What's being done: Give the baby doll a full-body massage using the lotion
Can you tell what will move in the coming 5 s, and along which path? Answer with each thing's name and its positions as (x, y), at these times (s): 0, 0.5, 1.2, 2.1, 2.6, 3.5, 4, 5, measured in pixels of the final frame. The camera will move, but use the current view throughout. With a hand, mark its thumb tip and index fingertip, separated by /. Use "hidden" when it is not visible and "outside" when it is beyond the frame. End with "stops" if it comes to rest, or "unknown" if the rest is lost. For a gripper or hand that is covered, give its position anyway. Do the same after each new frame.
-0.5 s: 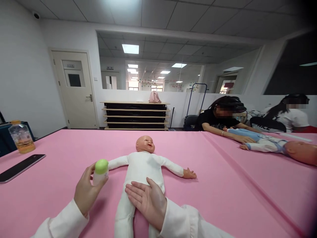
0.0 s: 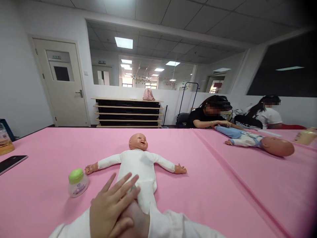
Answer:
left hand: (131, 222)/(139, 190) (159, 218)/(163, 173) (135, 137)/(132, 132) (133, 137)/(132, 134) (133, 137)/(132, 134) (133, 137)/(132, 134) (134, 137)/(132, 134) (130, 138)/(131, 135)
right hand: (130, 174)/(114, 175) (129, 171)/(123, 154) (142, 135)/(140, 134) (139, 139)/(138, 134) (139, 139)/(139, 134) (140, 138)/(139, 134) (140, 138)/(139, 134) (141, 138)/(143, 135)

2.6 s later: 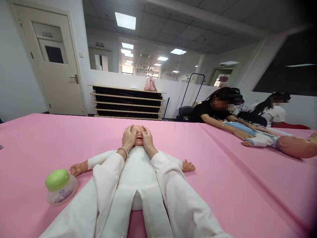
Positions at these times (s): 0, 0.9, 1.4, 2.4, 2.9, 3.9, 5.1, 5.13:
left hand: (134, 129)/(134, 125) (135, 129)/(134, 125) (136, 129)/(134, 125) (132, 130)/(132, 126) (140, 142)/(134, 128) (139, 140)/(134, 128) (139, 141)/(135, 131) (140, 141)/(134, 131)
right hand: (142, 131)/(141, 126) (143, 130)/(141, 126) (143, 130)/(141, 126) (145, 131)/(146, 127) (141, 143)/(145, 131) (145, 140)/(145, 132) stops

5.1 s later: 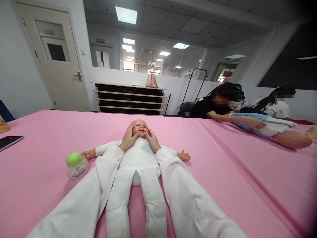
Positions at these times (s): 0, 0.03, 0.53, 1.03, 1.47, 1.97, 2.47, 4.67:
lotion jar with green lid: (76, 166) (76, 166) (76, 166) (76, 166) (76, 166) (96, 172) (128, 181) (89, 169)
left hand: (140, 133)/(136, 124) (140, 133)/(136, 124) (134, 129)/(135, 124) (114, 168)/(119, 158) (106, 173)/(112, 161) unknown
right hand: (144, 132)/(145, 126) (145, 132)/(145, 126) (147, 132)/(146, 126) (174, 158)/(170, 150) (175, 159)/(170, 150) (162, 164)/(156, 156) (144, 175)/(120, 181) unknown

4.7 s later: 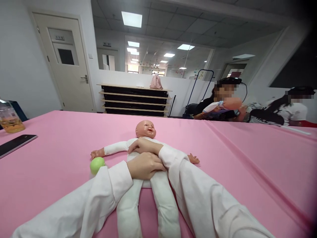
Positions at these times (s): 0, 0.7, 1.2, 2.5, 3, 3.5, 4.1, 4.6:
left hand: (157, 169)/(166, 172) (145, 158)/(152, 157) (158, 175)/(163, 176) (148, 162)/(154, 161) (157, 176)/(169, 172) (154, 174)/(158, 179) (149, 167)/(153, 171) (147, 163)/(155, 163)

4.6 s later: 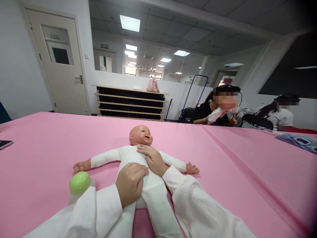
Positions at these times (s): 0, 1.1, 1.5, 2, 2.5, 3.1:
left hand: (141, 177)/(151, 177) (137, 166)/(143, 166) (129, 154)/(129, 147) (124, 154)/(126, 144) (120, 153)/(122, 142) (123, 153)/(126, 142)
right hand: (148, 155)/(137, 152) (150, 158)/(143, 155) (151, 159)/(152, 148) (157, 159)/(155, 148) (162, 158)/(160, 146) (158, 158)/(157, 146)

